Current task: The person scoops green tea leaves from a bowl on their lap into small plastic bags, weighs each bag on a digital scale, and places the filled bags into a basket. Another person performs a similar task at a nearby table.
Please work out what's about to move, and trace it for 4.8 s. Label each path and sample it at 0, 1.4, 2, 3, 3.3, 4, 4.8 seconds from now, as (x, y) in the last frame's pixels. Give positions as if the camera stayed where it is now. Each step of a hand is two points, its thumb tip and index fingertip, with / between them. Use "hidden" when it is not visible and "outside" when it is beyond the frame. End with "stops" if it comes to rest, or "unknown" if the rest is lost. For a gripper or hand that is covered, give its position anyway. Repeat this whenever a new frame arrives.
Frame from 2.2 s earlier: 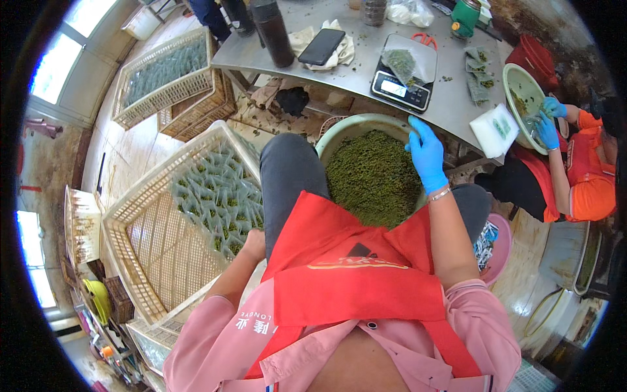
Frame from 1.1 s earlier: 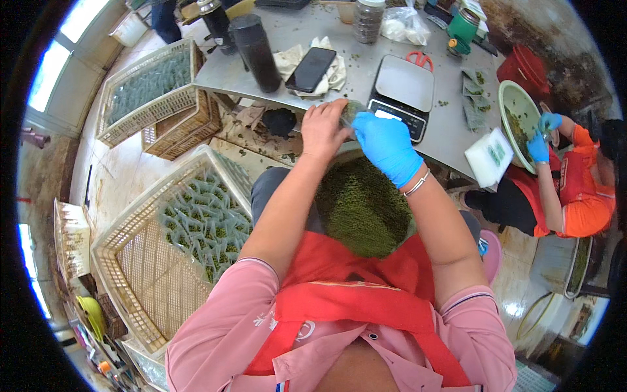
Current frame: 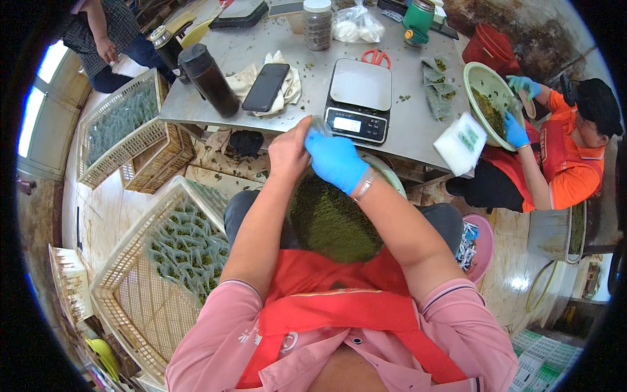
small plastic bag of green leaves: (317, 129) (153, 260) hidden hidden hidden hidden hidden
small plastic bag of green leaves: (439, 106) (439, 106) (439, 106) (366, 88) (312, 114) (314, 125) (306, 125)
left hand: (308, 143)/(310, 117) (153, 265)/(146, 255) (181, 281)/(164, 285) (311, 138)/(308, 129) (314, 131)/(295, 114) (316, 143)/(300, 120) (310, 137)/(294, 124)
right hand: (314, 151)/(309, 143) (372, 166)/(362, 158) (349, 197)/(351, 181) (371, 118)/(369, 103) (328, 129)/(326, 126) (320, 148)/(308, 138) (431, 81)/(433, 78)

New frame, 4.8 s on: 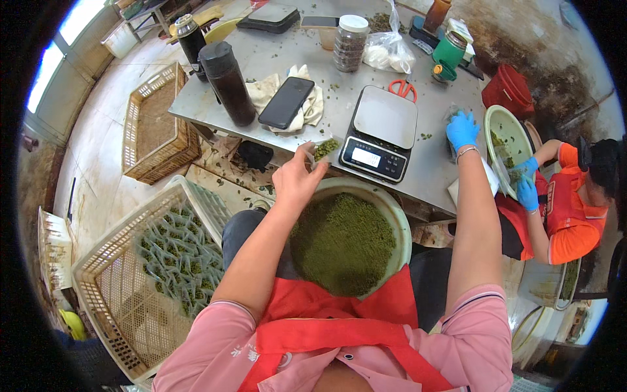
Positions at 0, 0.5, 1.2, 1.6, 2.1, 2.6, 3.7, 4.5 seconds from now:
small plastic bag of green leaves: (322, 150) (303, 165) (155, 303) hidden hidden hidden hidden hidden
small plastic bag of green leaves: (456, 132) (390, 129) (384, 128) (384, 128) (384, 128) (384, 128) (386, 122) (382, 130)
left hand: (324, 163)/(309, 145) (292, 155)/(294, 148) (151, 302)/(157, 305) (176, 288)/(159, 283) (305, 232)/(306, 221) (316, 183)/(314, 173) (335, 195)/(333, 186) (346, 202)/(348, 183)
right hand: (452, 121)/(454, 117) (406, 145)/(404, 129) (346, 235)/(342, 221) (349, 244)/(355, 225) (346, 250)/(348, 236) (392, 172)/(388, 144) (391, 152)/(392, 126) (389, 181)/(392, 173)

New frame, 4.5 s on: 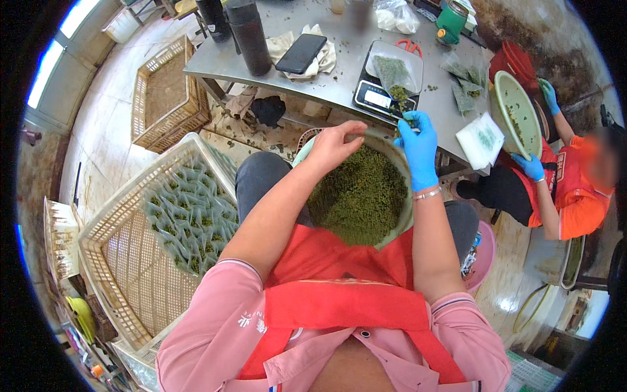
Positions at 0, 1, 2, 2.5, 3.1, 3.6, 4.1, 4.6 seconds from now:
small plastic bag of green leaves: (393, 75) (393, 75) (393, 75) (393, 75) (393, 75) (393, 75) (386, 63) (343, 91)
left hand: (361, 142)/(362, 126) (370, 158)/(371, 147) (355, 151)/(351, 147) (358, 159)/(357, 156) (368, 154)/(375, 136) (363, 147)/(367, 134) (346, 103)/(340, 89) (342, 109)/(334, 87)
right hand: (401, 123)/(404, 117) (388, 159)/(388, 149) (414, 109)/(410, 102) (390, 158)/(387, 152) (403, 120)/(399, 116) (404, 133)/(405, 119) (389, 89)/(389, 78) (351, 109)/(344, 101)

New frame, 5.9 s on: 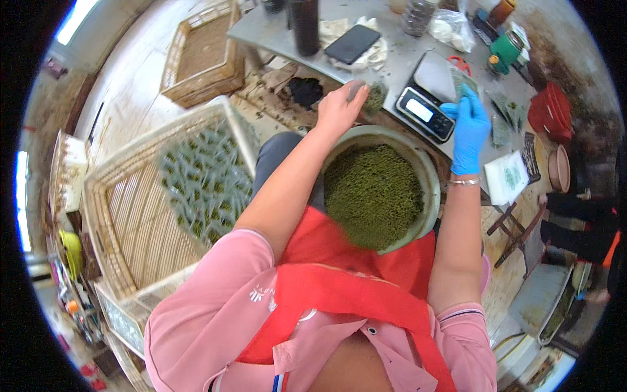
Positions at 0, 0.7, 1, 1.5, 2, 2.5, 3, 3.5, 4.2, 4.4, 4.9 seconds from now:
small plastic bag of green leaves: (371, 94) (170, 232) hidden hidden hidden hidden hidden hidden hidden hidden hidden
small plastic bag of green leaves: (464, 86) (439, 90) stops
left hand: (370, 90)/(360, 82) (170, 233)/(167, 236) (208, 234)/(199, 233) (304, 194)/(306, 181) (373, 190)/(376, 178) (404, 183)/(415, 156) (399, 191)/(406, 174) (401, 178)/(404, 162) (406, 175)/(417, 159) (403, 179)/(404, 168) (385, 179)/(385, 173)
right hand: (464, 99)/(461, 87) (376, 186)/(373, 177) (369, 207)/(379, 191) (390, 199)/(389, 199) (438, 126)/(436, 104) (412, 172)/(411, 167) (437, 126)/(444, 111) (412, 169)/(412, 166) (411, 174)/(413, 170) (412, 176)/(412, 173) (431, 173)/(429, 169)

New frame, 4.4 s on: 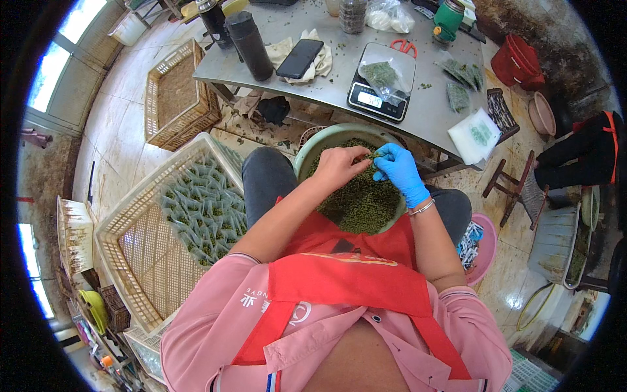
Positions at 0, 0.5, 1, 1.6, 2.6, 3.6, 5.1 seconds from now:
small plastic bag of green leaves: (380, 75) (380, 75) (380, 75) (336, 100) (334, 105) (153, 236) hidden
small plastic bag of green leaves: (458, 95) (458, 95) (458, 95) (458, 95) (463, 102) (381, 74) (376, 79)
left hand: (368, 164)/(367, 154) (354, 168)/(353, 163) (347, 155)/(350, 144) (335, 114)/(328, 96) (328, 107)/(323, 102) (148, 238)/(155, 237) (338, 168)/(341, 154)
right hand: (376, 159)/(377, 156) (396, 151)/(393, 148) (399, 124)/(399, 109) (342, 110)/(341, 108) (467, 97)/(464, 99) (356, 168)/(353, 160) (385, 113)/(387, 104)

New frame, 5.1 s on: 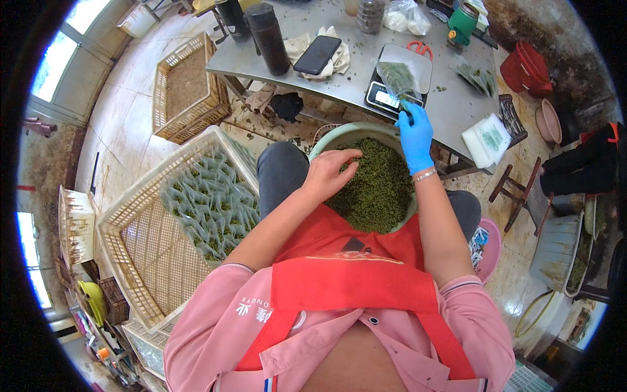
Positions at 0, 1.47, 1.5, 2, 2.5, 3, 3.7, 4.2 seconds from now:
small plastic bag of green leaves: (396, 78) (397, 78) (397, 78) (397, 78) (397, 78) (394, 72) (350, 100) (332, 97)
left hand: (355, 165)/(359, 152) (378, 165)/(379, 150) (378, 165)/(377, 153) (372, 177)/(368, 171) (368, 179)/(372, 168) (346, 112)/(343, 102) (331, 120)/(336, 94) (326, 104)/(315, 93)
right hand: (403, 113)/(404, 104) (387, 157)/(388, 156) (387, 158)/(387, 157) (403, 153)/(401, 150) (408, 134)/(402, 127) (398, 99)/(396, 85) (342, 116)/(340, 111) (470, 74)/(473, 67)

